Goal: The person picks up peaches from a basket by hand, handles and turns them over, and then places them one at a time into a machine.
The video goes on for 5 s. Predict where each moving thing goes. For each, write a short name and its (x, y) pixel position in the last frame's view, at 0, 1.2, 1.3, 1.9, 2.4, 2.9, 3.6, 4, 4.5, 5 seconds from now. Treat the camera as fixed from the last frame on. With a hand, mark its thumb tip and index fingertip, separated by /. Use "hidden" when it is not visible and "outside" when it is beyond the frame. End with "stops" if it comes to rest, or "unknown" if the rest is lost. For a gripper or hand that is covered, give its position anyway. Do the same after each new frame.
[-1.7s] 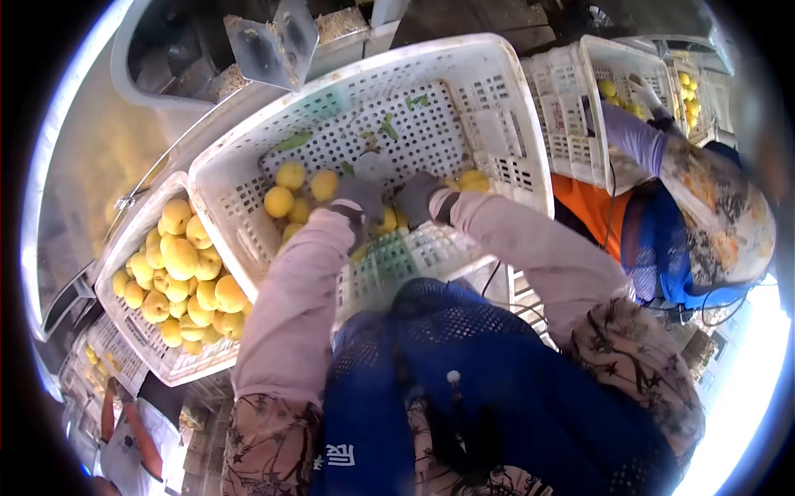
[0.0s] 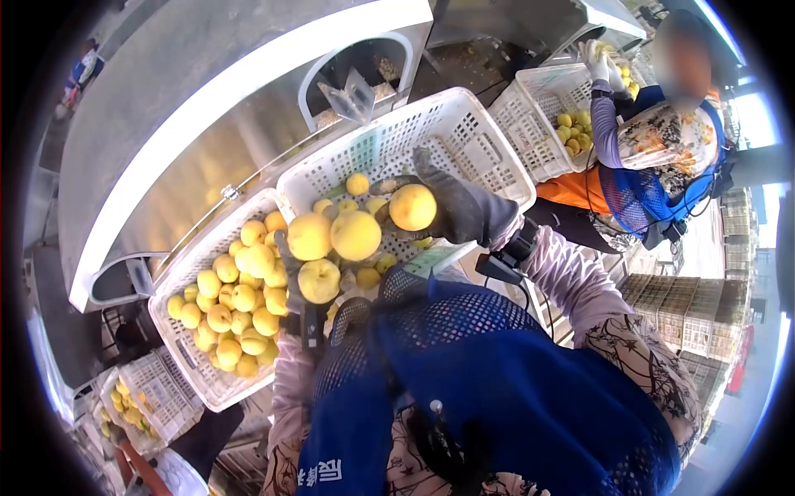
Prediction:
yellow peach: (412, 207) (343, 68) (344, 62) hidden hidden hidden hidden hidden hidden hidden
yellow peach: (355, 234) (339, 237) (338, 223) (362, 135) (352, 95) hidden hidden hidden hidden hidden
yellow peach: (309, 236) (299, 257) (297, 243) (321, 152) (314, 167) (344, 153) (347, 75) hidden hidden hidden
yellow peach: (319, 280) (325, 293) (323, 282) (341, 192) (333, 201) (351, 199) (344, 238) (349, 162) (361, 112) hidden
left hand: (339, 269)/(330, 247) (348, 284)/(302, 258) (344, 275)/(295, 247) (346, 166)/(313, 145) (340, 191)/(304, 156) (336, 168)/(336, 148) (332, 203)/(324, 185) (344, 155)/(345, 143) (332, 128)/(363, 145) (358, 206)/(335, 191)
right hand: (410, 194)/(382, 192) (332, 90)/(348, 59) (342, 96)/(353, 64) (366, 154)/(365, 108) (351, 101)/(355, 73) (354, 175)/(339, 128) (330, 82)/(349, 66) (362, 178)/(348, 130) (361, 136)/(363, 91) (364, 108)/(380, 76)

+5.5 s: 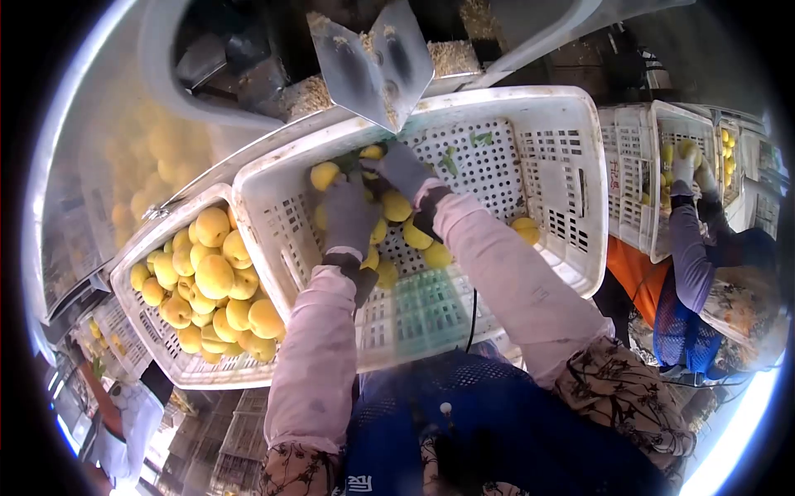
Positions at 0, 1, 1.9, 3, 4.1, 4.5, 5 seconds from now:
yellow peach with brown blemish: hidden (401, 246) (382, 84) hidden hidden hidden hidden
yellow peach: hidden (307, 215) (253, 276) (367, 238) hidden hidden hidden
yellow peach: hidden (319, 290) (277, 345) (330, 341) (296, 296) (327, 241) (373, 190)
left hand: (368, 199)/(359, 175) (267, 243)/(312, 202) (211, 315)/(271, 238) (328, 314)/(324, 218) (281, 275)/(310, 234) (268, 221)/(336, 205) (291, 180)/(350, 170)
right hand: (367, 155)/(382, 138) (461, 328)/(448, 191) (345, 127)/(424, 36) (380, 297)/(391, 134) (310, 70)/outside (356, 275)/(373, 159) (357, 245)/(389, 109)

